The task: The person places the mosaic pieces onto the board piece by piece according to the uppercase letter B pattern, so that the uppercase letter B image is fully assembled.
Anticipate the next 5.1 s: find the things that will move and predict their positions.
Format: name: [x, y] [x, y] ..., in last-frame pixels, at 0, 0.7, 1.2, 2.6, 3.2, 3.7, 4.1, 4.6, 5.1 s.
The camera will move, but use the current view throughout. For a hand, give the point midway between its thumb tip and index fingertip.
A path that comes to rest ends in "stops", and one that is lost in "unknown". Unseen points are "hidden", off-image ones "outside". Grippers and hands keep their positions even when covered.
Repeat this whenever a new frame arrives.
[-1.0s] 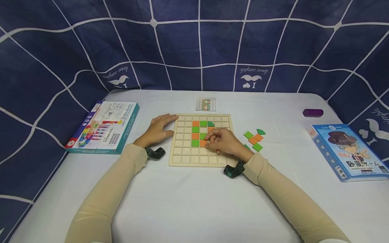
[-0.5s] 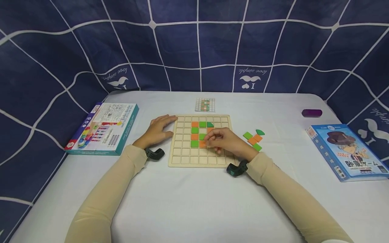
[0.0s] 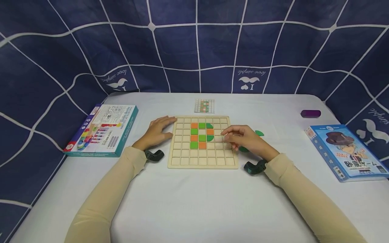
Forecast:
dark green quarter-circle tile: [259, 133] [259, 133] [259, 133] [260, 131] [254, 130] [239, 133] [226, 137] [214, 142] [211, 145]
right hand: [223, 137] [255, 122] [261, 127] [261, 131] [254, 129] [239, 133] [226, 136] [214, 141] [210, 144]

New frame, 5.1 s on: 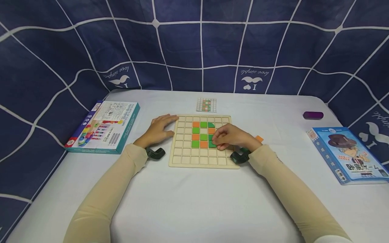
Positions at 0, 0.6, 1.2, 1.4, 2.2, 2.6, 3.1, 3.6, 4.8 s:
orange square mosaic tile: [259, 138] [259, 138] [259, 138] [259, 138] [259, 138] [259, 138] [259, 138] [258, 136] [240, 130]
right hand: [212, 144] [211, 144] [217, 141] [226, 136] [260, 129] [262, 136] [262, 138] [262, 137] [241, 132]

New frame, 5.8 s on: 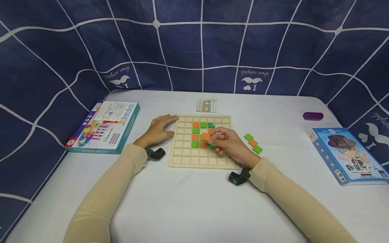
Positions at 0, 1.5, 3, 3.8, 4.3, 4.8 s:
orange square mosaic tile: [206, 137] [195, 152] stops
right hand: [207, 139] [196, 154] [235, 124] [251, 133] stops

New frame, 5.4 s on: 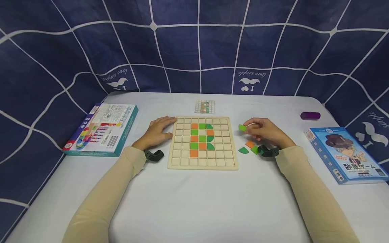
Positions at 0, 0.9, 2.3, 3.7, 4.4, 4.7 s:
light green square mosaic tile: [242, 128] [217, 137] [211, 153] stops
right hand: [244, 130] [218, 140] [213, 155] [232, 149] [257, 146] [258, 148]

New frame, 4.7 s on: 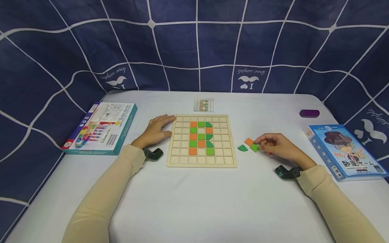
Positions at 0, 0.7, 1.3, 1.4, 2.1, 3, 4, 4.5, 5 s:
light green square mosaic tile: [255, 148] [255, 148] [253, 145] [251, 144] [231, 144] [202, 146] [192, 156] [193, 159] [193, 161]
right hand: [257, 146] [258, 150] [257, 146] [255, 146] [235, 146] [204, 148] [193, 159] stops

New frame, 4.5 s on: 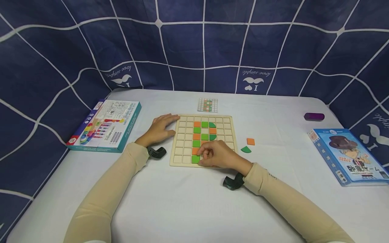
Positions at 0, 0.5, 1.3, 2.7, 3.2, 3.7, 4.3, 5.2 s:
orange square mosaic tile: [250, 141] [250, 141] hidden [250, 144] [247, 139] [244, 132] [226, 135] [204, 151]
right hand: [196, 163] [197, 161] [229, 130] [250, 144] [249, 142] [246, 134] [226, 138] [206, 156]

